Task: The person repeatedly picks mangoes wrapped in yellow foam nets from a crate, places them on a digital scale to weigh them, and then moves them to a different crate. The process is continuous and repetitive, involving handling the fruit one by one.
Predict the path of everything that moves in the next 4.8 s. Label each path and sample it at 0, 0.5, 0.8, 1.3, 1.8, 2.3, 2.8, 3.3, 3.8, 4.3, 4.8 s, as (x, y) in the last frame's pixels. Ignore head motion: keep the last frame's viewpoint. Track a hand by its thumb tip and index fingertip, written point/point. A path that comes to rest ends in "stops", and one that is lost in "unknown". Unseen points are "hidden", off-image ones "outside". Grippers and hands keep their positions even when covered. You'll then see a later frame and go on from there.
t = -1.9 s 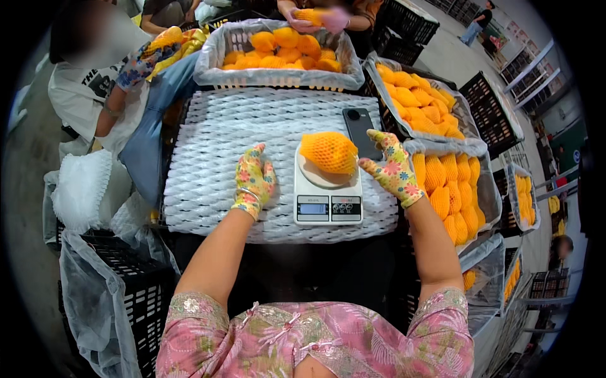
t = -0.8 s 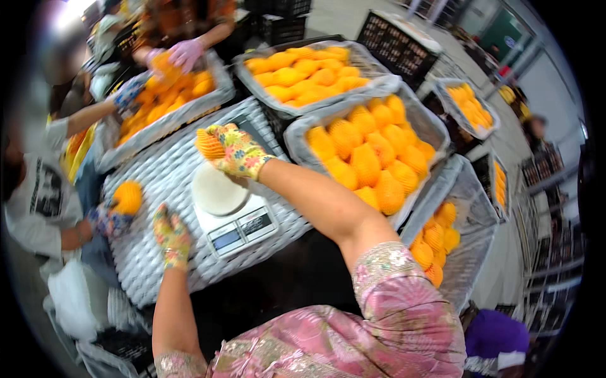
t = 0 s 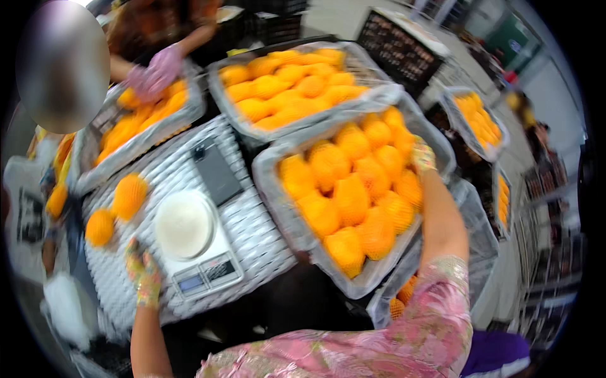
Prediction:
mango in yellow foam net: (130, 197) (130, 197) (133, 192) (168, 218) (173, 214) (175, 214) (173, 198) (418, 162) hidden hidden hidden
mango in yellow foam net: (99, 228) (99, 228) (99, 228) (99, 228) (99, 220) (103, 221) (124, 237) (178, 225) (178, 225) (178, 225) (174, 227)
left hand: (140, 264)/(129, 248) (153, 253)/(138, 237) (156, 250)/(142, 234) (151, 250)/(135, 234) (108, 223)/(89, 206) (113, 231)/(93, 209) (141, 251)/(110, 214) (156, 236)/(135, 205) (144, 254)/(127, 237) (146, 252)/(133, 236) (143, 252)/(132, 235)
right hand: (398, 142)/(397, 136) (176, 172)/(179, 146) (131, 204)/(131, 174) (173, 229)/(176, 178) (230, 218)/(219, 190) (200, 228)/(170, 196) (183, 225)/(163, 185) (411, 153)/(418, 144) (408, 149)/(416, 132) (206, 234)/(174, 194) (186, 251)/(160, 207)

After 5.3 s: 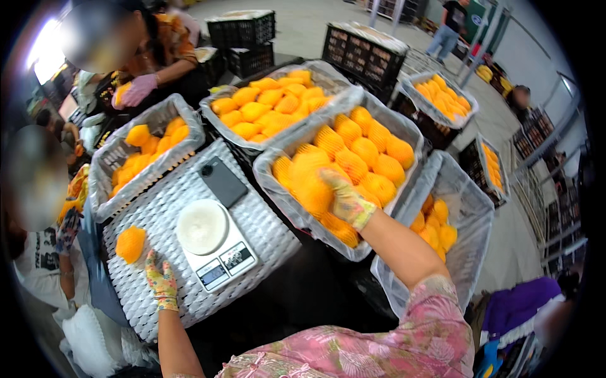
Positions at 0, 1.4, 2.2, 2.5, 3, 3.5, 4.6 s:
mango in yellow foam net: (311, 181) (155, 269) (155, 270) (155, 270) (150, 270) (147, 288) hidden
lined crate full of mangoes: (341, 168) (341, 168) (341, 168) (341, 168) (341, 168) (341, 168) (351, 154)
left hand: (164, 265)/(152, 251) (143, 271)/(129, 267) (139, 273)/(130, 268) (140, 273)/(131, 268) (137, 271)/(130, 264) (166, 300)/(154, 273) (273, 186)/(271, 170)
right hand: (315, 175)/(302, 165) (333, 253)/(342, 231) (337, 243)/(342, 235) (336, 245)/(342, 234) (329, 248)/(338, 239) (324, 237)/(329, 223) (317, 251)/(316, 240)

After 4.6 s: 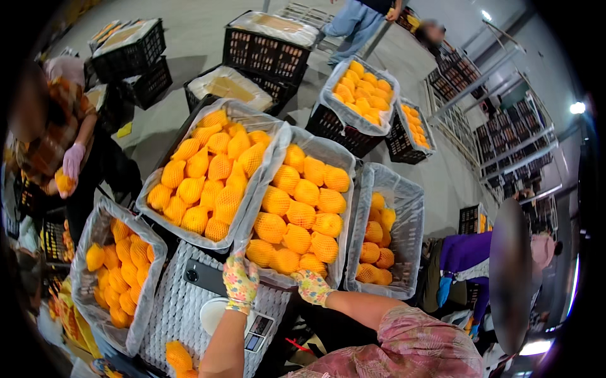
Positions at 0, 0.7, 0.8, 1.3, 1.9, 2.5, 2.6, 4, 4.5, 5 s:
left hand: (254, 268)/(244, 254) (263, 284)/(262, 279) (262, 284)/(261, 279) (264, 280)/(261, 277) (266, 282)/(263, 282) (279, 294)/(275, 286) (280, 291)/(278, 288) (279, 290)/(277, 287) (278, 292)/(276, 287) (274, 290)/(270, 287)
right hand: (300, 286)/(294, 276) (326, 294)/(321, 284) (330, 294)/(326, 285) (348, 300)/(346, 289) (356, 291)/(351, 294) (375, 294)/(368, 304) (374, 295)/(368, 305) (373, 298)/(364, 300) (369, 300)/(361, 302) (375, 296)/(367, 300)

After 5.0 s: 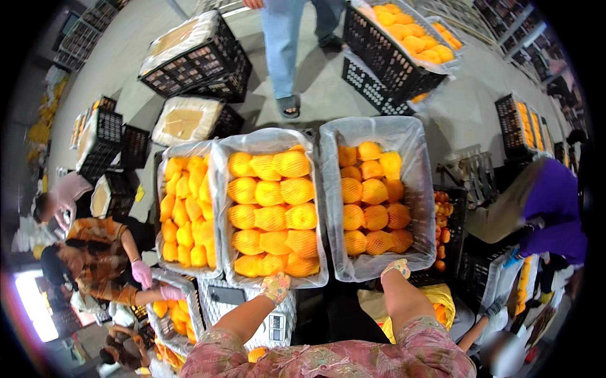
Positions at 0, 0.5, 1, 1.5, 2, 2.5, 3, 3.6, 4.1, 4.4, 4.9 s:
lined crate full of mangoes: (270, 210) (271, 211) (272, 207) (280, 197) (270, 91) (296, 67) (309, 97) (291, 84) stops
left hand: (285, 286)/(283, 283) (283, 283)/(280, 282) (279, 286)/(278, 285) (279, 281)/(280, 278) (266, 179)/(266, 174) (284, 119)/(286, 119) (303, 134)/(301, 131) (307, 245)/(304, 231) (287, 364)/(286, 357) outside outside
right hand: (402, 260)/(395, 264) (402, 258)/(396, 263) (401, 259)/(395, 264) (397, 263)/(391, 268) (400, 264)/(392, 269) (401, 267)/(395, 271) (402, 273)/(395, 275) (406, 259)/(405, 266) (343, 294)/(349, 285) (293, 369)/(291, 362) outside

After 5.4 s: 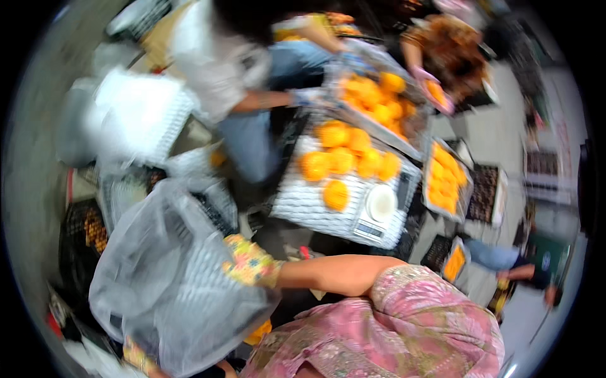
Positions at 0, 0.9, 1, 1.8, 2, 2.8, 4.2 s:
empty black crate with plastic liner: (180, 279) (496, 272) (493, 274) (451, 255) (433, 248) (418, 258) (423, 253)
left hand: (127, 331)/(132, 338) (467, 235)/(465, 224) (459, 246)/(459, 237) (410, 270)/(405, 268) (389, 258)/(383, 254) (305, 290)/(299, 285) (323, 263)/(322, 254)
right hand: (227, 262)/(229, 238) (498, 277)/(496, 280) (495, 280)/(492, 282) (470, 263)/(470, 264) (452, 258)/(454, 260) (397, 238)/(399, 236) (402, 256)/(411, 249)

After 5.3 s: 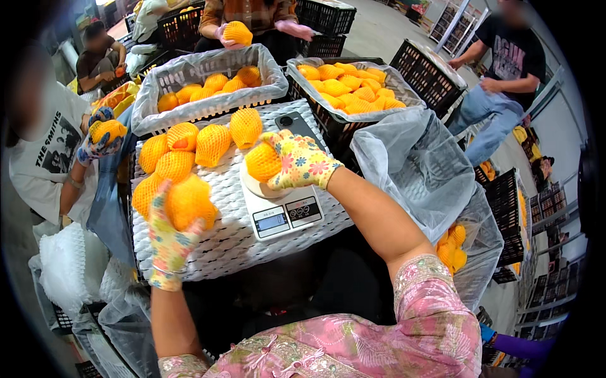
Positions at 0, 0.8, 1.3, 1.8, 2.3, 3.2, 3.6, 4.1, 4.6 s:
mango in yellow foam net: (264, 162) (267, 172) (267, 172) (267, 172) (267, 172) (407, 167) hidden hidden hidden
mango in yellow foam net: (189, 203) (184, 234) (183, 237) (188, 234) (187, 243) (264, 163) stops
left hand: (195, 220)/(166, 183) (199, 248)/(170, 219) (200, 248)/(165, 226) (206, 247)/(170, 221) (205, 256)/(164, 230) (262, 181)/(251, 142) (218, 215)/(192, 182) (201, 220)/(179, 185) (201, 224)/(177, 184)
right hand: (266, 182)/(263, 139) (304, 190)/(308, 166) (311, 206)/(313, 181) (338, 188)/(340, 171) (288, 178)/(280, 147) (402, 162)/(397, 156) (351, 176)/(359, 170) (369, 180)/(375, 179) (367, 178)/(374, 182)

